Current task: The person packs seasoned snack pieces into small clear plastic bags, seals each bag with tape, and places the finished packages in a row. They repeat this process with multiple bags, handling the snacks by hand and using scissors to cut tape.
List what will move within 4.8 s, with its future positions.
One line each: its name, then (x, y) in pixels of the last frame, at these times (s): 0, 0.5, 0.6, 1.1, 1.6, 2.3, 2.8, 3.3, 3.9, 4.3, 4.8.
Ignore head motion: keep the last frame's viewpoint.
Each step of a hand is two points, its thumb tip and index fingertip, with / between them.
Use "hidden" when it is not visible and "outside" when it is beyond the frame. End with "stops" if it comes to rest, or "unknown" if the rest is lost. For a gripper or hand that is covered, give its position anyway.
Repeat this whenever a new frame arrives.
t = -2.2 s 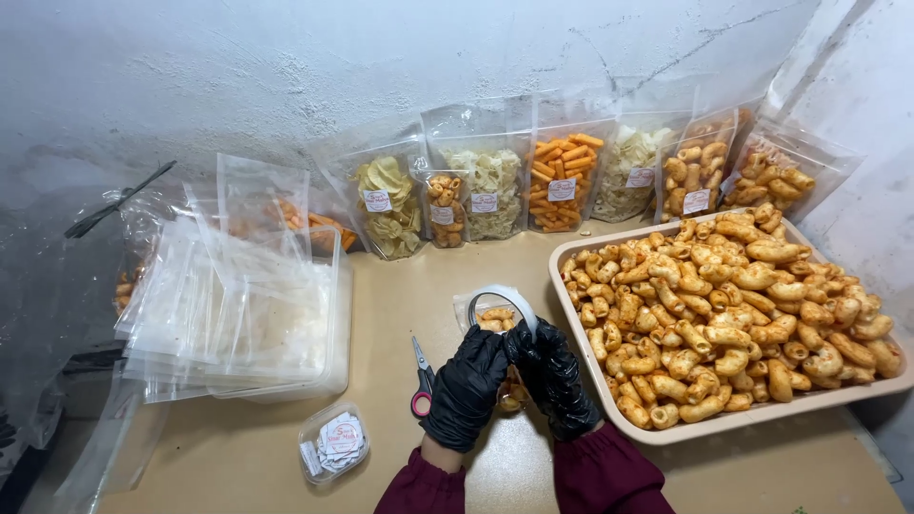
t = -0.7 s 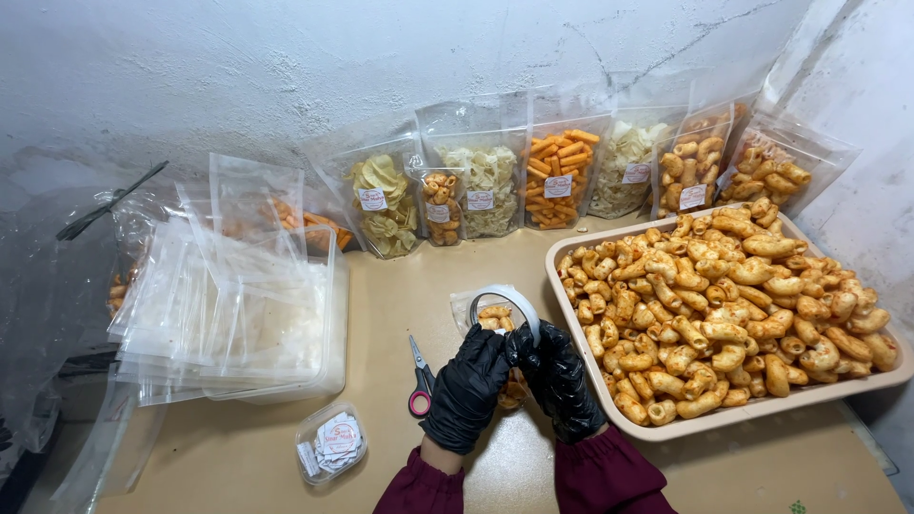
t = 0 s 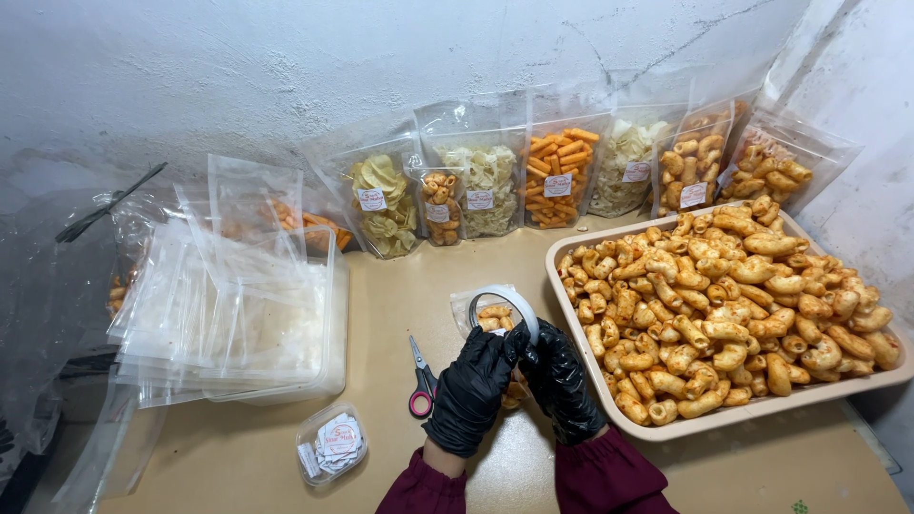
right hand: (544, 336)/(524, 322) (554, 352)/(545, 330) (542, 351)/(537, 326) (550, 339)/(530, 325) (537, 348)/(530, 326) (547, 338)/(530, 325) (525, 346)/(515, 330) (550, 346)/(537, 329) (525, 356)/(523, 325) (535, 352)/(530, 326) (529, 342)/(505, 322)

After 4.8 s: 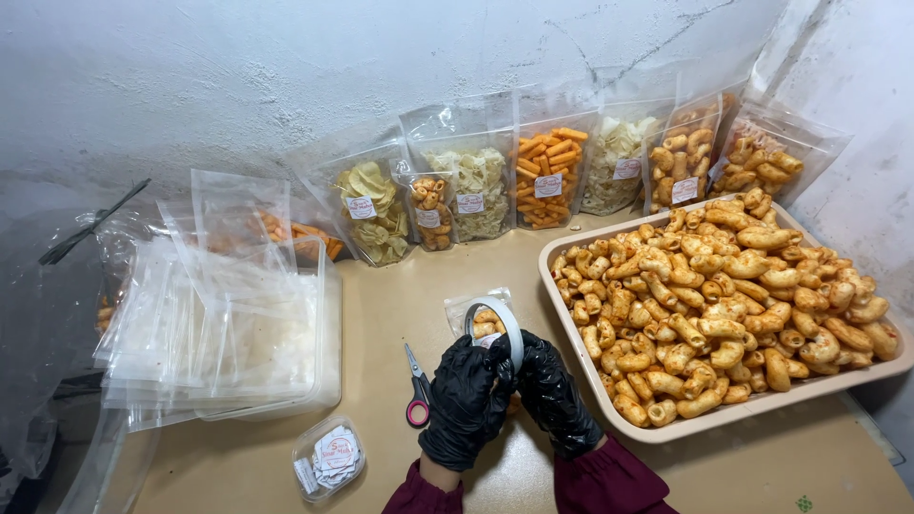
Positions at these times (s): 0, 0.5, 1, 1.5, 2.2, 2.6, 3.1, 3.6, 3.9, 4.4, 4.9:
roll of tape: (494, 331) (469, 327) (474, 328) (479, 330) (468, 330) (468, 331) (468, 335) (441, 331) (458, 333) stops
left hand: (504, 374)/(504, 343) (487, 366)/(485, 351) (486, 374)/(494, 353) (493, 375)/(499, 357) (478, 370)/(482, 353) (482, 372)/(482, 358) (483, 373)/(483, 361) (460, 363)/(459, 354) (477, 367)/(476, 360) (488, 373)/(480, 371) (478, 369)/(479, 366)
right hand: (521, 350)/(497, 329) (512, 340)/(519, 310) (518, 337)/(533, 304) (533, 339)/(534, 329) (515, 338)/(512, 329) (518, 340)/(510, 335) (516, 342)/(511, 337) (510, 339)/(525, 312) (505, 344)/(547, 292) (513, 339)/(529, 303) (517, 346)/(521, 329)

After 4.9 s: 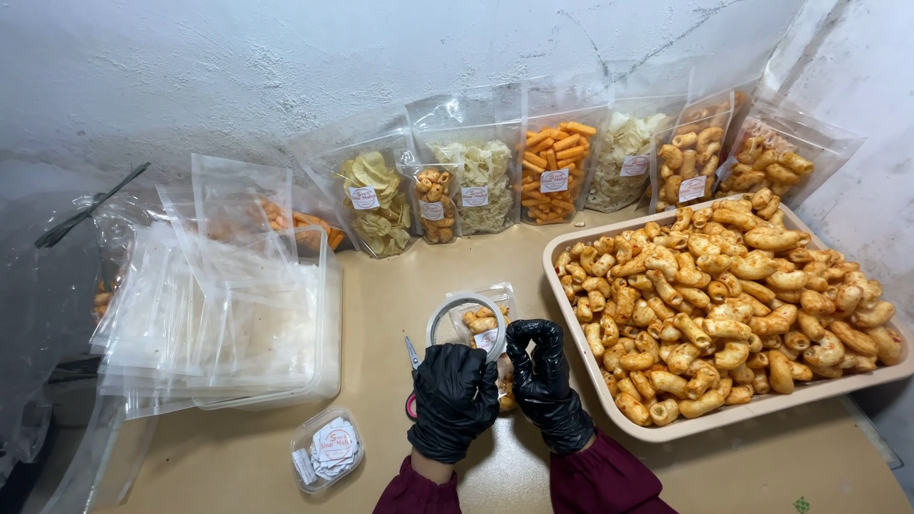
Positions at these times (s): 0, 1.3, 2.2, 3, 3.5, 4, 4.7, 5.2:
roll of tape: (466, 330) (443, 352) (425, 350) (430, 355) (429, 352) (430, 348) hidden hidden
left hand: (481, 365)/(481, 362) (435, 359)/(440, 345) (415, 348)/(421, 330) (432, 363)/(439, 332) (432, 360)/(440, 332) (436, 358)/(444, 332) (442, 363)/(448, 337) (449, 368)/(455, 340)
right hand: (519, 343)/(524, 325) (503, 343)/(499, 330) (516, 334)/(514, 329) (529, 336)/(527, 337) (566, 347)/(564, 349) (560, 352)/(557, 356) (520, 340)/(518, 349) (513, 341)/(525, 354)

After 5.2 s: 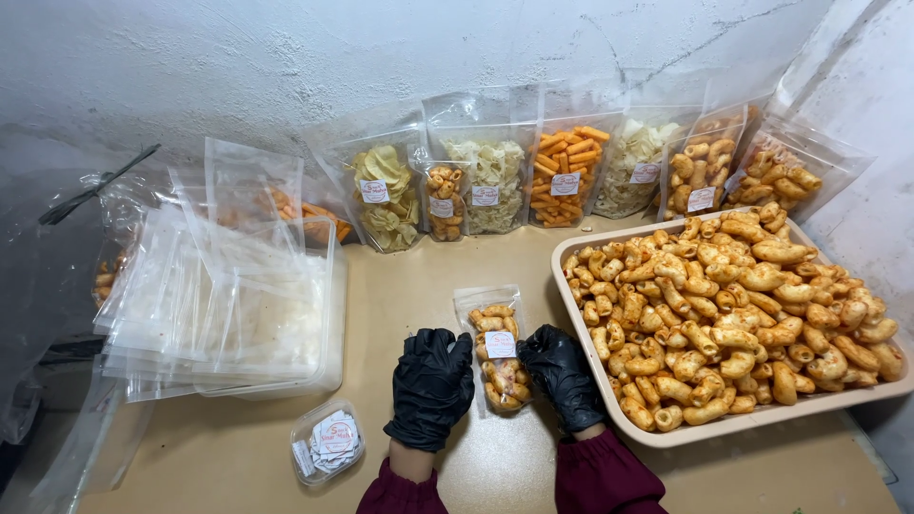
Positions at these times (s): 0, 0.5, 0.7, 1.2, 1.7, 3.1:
left hand: (455, 366)/(463, 339) (457, 369)/(462, 339) (455, 367)/(459, 336) (452, 362)/(457, 337) (450, 359)/(455, 337) (391, 352)/(404, 321)
right hand: (519, 343)/(531, 356) (534, 341)/(525, 321) (533, 349)/(517, 327) (538, 345)/(525, 321) (514, 344)/(504, 322) (484, 387)/(484, 346)

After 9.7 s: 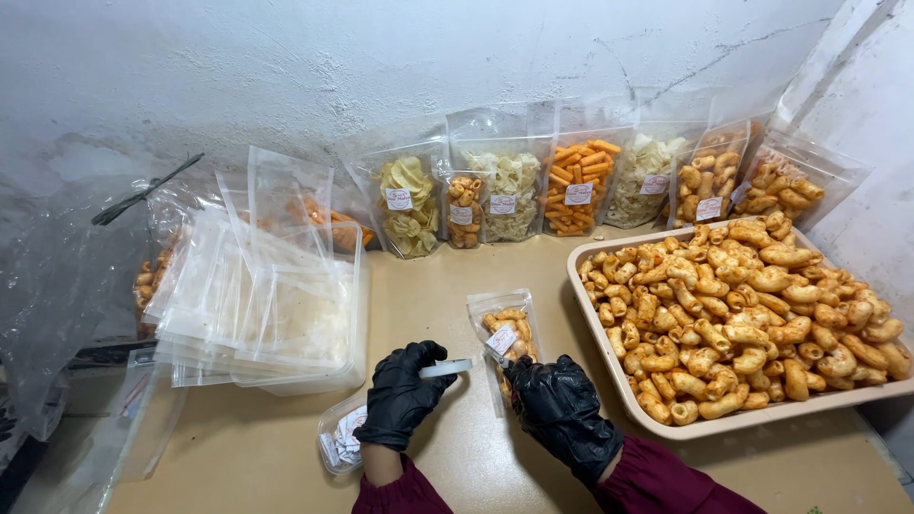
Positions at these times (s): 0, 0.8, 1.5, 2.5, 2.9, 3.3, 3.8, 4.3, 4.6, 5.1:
roll of tape: (440, 370) (413, 345) (438, 415) stops
pink and black scissors: (507, 368) (508, 368) (521, 372) (510, 425) (483, 426) (493, 429) stops
small clear bag of macaroni snacks: (508, 351) (508, 351) (508, 351) (508, 351) (508, 351) (508, 351) (508, 351) (495, 331) stops
small white paper label: (501, 338) (487, 342) (486, 343) (463, 330) (477, 334) (507, 351) (524, 347) (506, 337) stops
left hand: (455, 377)/(439, 351) (423, 328)/(413, 328) (491, 356)/(486, 325) (458, 334)/(447, 332) (465, 339)/(455, 335) (492, 353)/(492, 346) (475, 344)/(466, 330) (520, 374)/(498, 319) (511, 354)/(492, 315) (503, 339)/(494, 311)
right hand: (535, 402)/(523, 377) (524, 382)/(523, 358) (529, 396)/(524, 360) (526, 454)/(531, 412) (512, 444)/(494, 423) (537, 351)/(510, 343) (531, 348)/(542, 323) (513, 337)/(521, 305) (509, 341)/(520, 308) (505, 343)/(518, 310)

